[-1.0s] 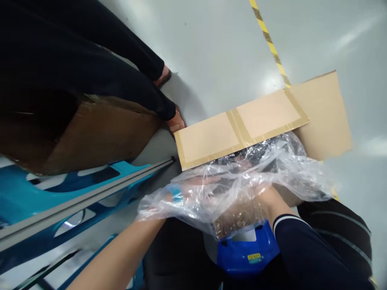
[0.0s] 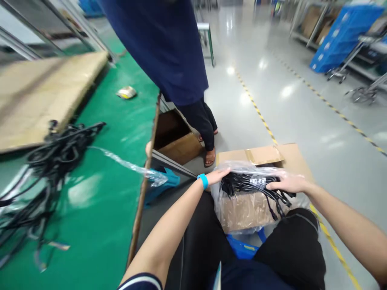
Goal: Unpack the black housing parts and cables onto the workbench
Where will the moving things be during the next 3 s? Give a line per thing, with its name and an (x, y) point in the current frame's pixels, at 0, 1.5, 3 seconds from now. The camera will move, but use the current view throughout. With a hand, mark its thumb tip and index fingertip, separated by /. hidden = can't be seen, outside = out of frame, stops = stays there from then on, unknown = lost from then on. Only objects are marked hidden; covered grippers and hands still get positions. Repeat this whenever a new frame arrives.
wrapped black cable bundle: (255, 184) hidden outside

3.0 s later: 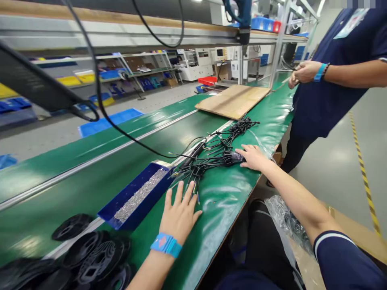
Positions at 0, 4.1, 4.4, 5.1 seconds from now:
clear plastic liner bag: (287, 226) hidden (299, 205) (257, 241)
left hand: (197, 210)/(197, 199) (281, 211)/(283, 213) (291, 237)/(291, 233) (223, 253)/(226, 228)

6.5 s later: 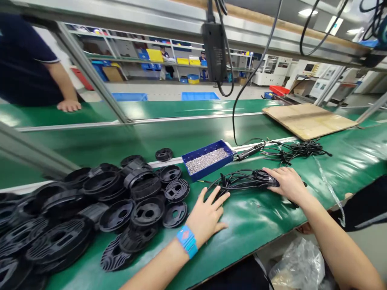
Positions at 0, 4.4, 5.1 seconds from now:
clear plastic liner bag: (299, 266) outside (332, 266)
wrapped black cable bundle: (260, 179) (295, 195) (289, 195)
left hand: (228, 222)/(224, 212) (311, 210)/(310, 189) (325, 150)/(306, 132)
right hand: (268, 184)/(264, 167) outside (349, 263)/(347, 258)

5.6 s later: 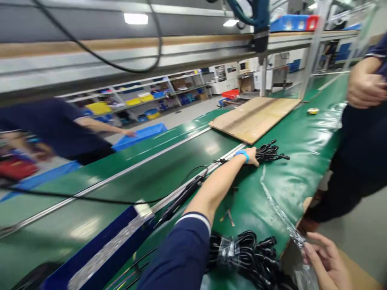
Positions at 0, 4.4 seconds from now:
clear plastic liner bag: (305, 270) outside
right hand: (307, 251)/(307, 238) outside

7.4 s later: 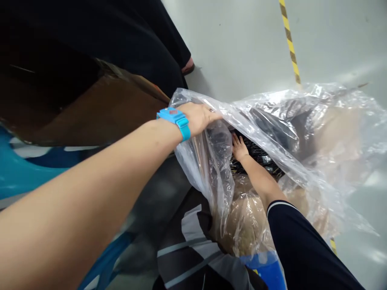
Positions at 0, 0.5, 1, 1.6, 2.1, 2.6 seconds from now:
clear plastic liner bag: (266, 169) (268, 178) (269, 186) (244, 260) outside outside
wrapped black cable bundle: (254, 157) (248, 160) (242, 162) hidden hidden hidden

